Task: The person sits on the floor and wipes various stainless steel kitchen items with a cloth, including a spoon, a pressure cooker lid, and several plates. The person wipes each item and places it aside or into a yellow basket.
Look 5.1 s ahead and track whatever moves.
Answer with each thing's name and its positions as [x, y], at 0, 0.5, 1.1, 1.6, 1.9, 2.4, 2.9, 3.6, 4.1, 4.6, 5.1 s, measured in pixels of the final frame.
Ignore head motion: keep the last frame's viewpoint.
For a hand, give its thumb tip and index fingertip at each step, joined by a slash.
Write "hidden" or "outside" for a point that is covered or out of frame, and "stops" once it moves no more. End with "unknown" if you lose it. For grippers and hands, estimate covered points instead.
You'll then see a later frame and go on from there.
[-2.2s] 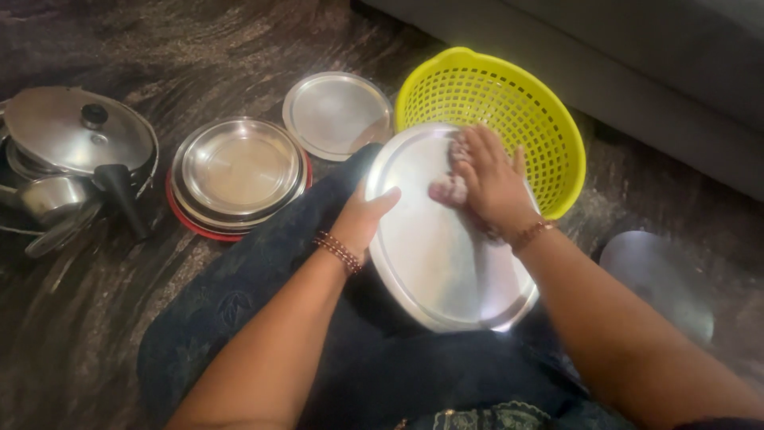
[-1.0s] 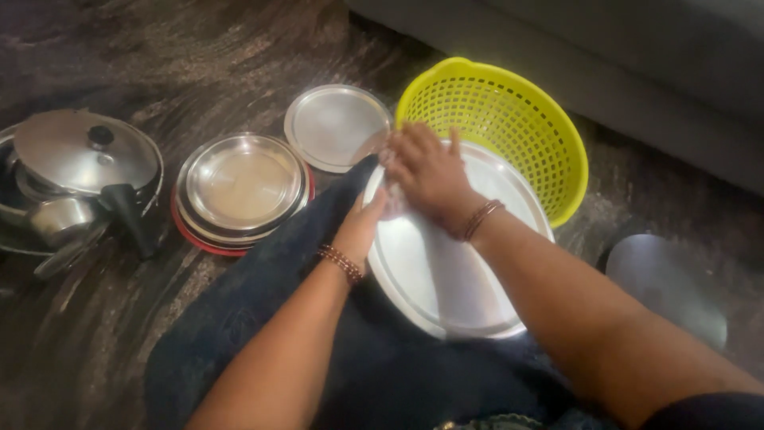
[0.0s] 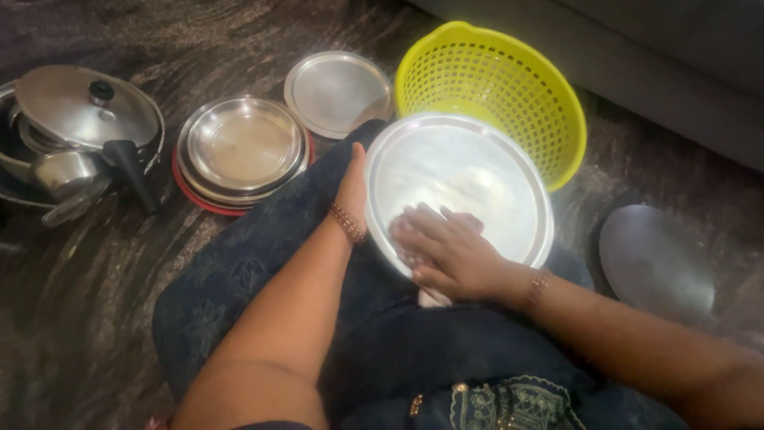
large flat steel plate: [458, 203] [457, 204] [465, 205] [460, 199] [461, 189] [476, 192] [512, 191] [531, 196] [548, 179] [496, 169] [430, 237]
red and white checked cloth: [430, 248] [445, 157] [503, 256] [407, 187] [476, 150] [512, 272] [481, 252] [472, 258] [546, 132] [559, 223] [576, 279]
left hand: [356, 148]/[398, 153] [385, 156]/[397, 154] [377, 147]/[405, 151] [372, 146]/[405, 144] [399, 151]/[410, 138] [406, 123]/[424, 117] [432, 120]/[474, 148] [429, 91]/[503, 97] [533, 155]/[521, 105] [438, 148]/[428, 121] [321, 140]/[330, 111]
right hand: [418, 273]/[400, 231] [438, 162]/[436, 127] [482, 286]/[489, 231] [396, 184]/[392, 148] [474, 135]/[482, 99] [512, 292]/[508, 257] [480, 219]/[457, 191] [464, 311]/[450, 260] [541, 103]/[566, 45] [564, 184]/[566, 174] [569, 273]/[568, 261]

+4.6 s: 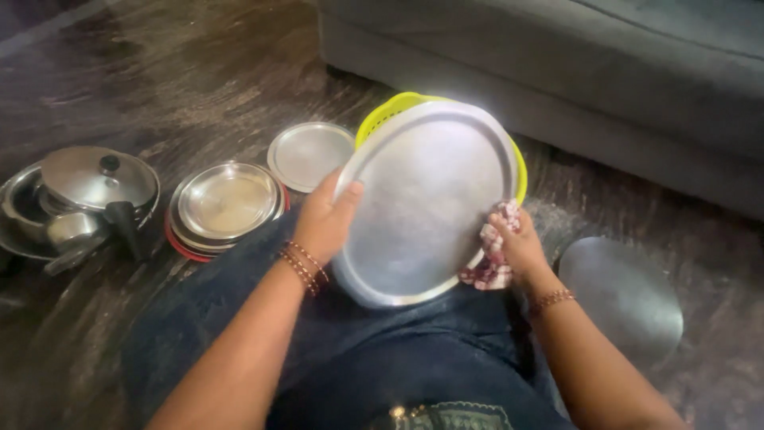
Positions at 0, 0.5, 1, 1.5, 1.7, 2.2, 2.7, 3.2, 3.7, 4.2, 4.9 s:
large flat steel plate: [425, 203] [360, 259] [347, 233] [343, 228] [340, 227] [345, 238] [340, 233] [344, 232] [348, 231] [352, 229] [381, 237]
red and white checked cloth: [495, 248] [482, 288] [376, 244] [291, 208] [325, 178] [404, 250] [331, 216] [394, 216] [352, 215] [399, 174] [478, 207]
left hand: [359, 187]/[357, 168] [270, 187]/[281, 164] [274, 193]/[283, 172] [254, 184]/[292, 178] [282, 192]/[294, 174] [274, 179]/[302, 181] [260, 177]/[301, 190] [295, 190]/[307, 188] [258, 182]/[312, 186] [300, 213]/[316, 175] [288, 189]/[320, 200]
right hand: [493, 214]/[497, 206] [480, 284]/[470, 272] [382, 278]/[381, 228] [296, 225]/[288, 192] [324, 178]/[330, 148] [405, 269]/[408, 237] [291, 248]/[273, 211] [383, 203]/[393, 173] [299, 245]/[285, 207] [373, 139]/[383, 139] [461, 161]/[466, 171]

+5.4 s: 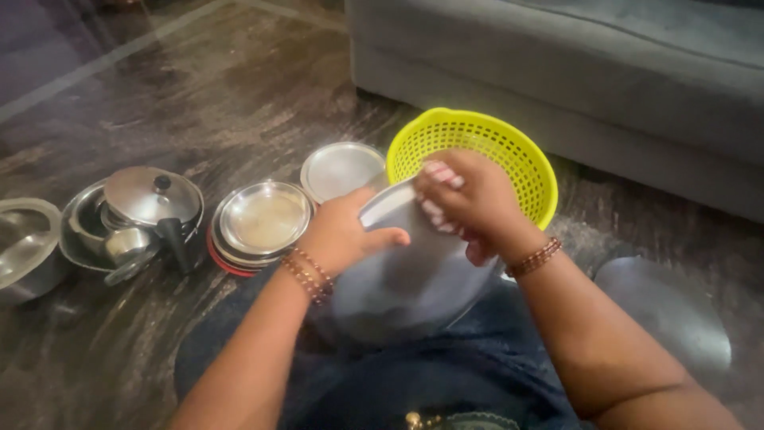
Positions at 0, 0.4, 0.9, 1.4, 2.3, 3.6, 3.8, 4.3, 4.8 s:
large flat steel plate: [412, 263] [392, 275] [404, 301] [394, 257] [242, 153] [259, 146] stops
red and white checked cloth: [445, 205] [486, 305] [540, 326] [490, 319] [436, 279] [431, 271] [424, 270] [433, 289] [447, 301]
small flat steel plate: [345, 173] [345, 173] [345, 173] [345, 173] [345, 173] [310, 156] [281, 142] [294, 149] [294, 149]
yellow plastic basket: [473, 173] [473, 173] [473, 173] [473, 173] [473, 173] [473, 173] [473, 173] [465, 178] [509, 99]
left hand: [409, 241]/[388, 202] [358, 244]/[351, 231] [358, 352]/[358, 344] [267, 254]/[260, 247] [233, 166]/[214, 173] [288, 173]/[280, 173] [284, 157]/[271, 169] [401, 171]/[402, 161] [440, 106]/[438, 63]
right hand: [426, 187]/[429, 168] [483, 252]/[482, 267] [519, 259]/[485, 265] [481, 264]/[476, 268] [433, 259]/[415, 267] [426, 241]/[419, 239] [417, 245]/[402, 252] [421, 251]/[402, 259] [430, 257]/[413, 260]

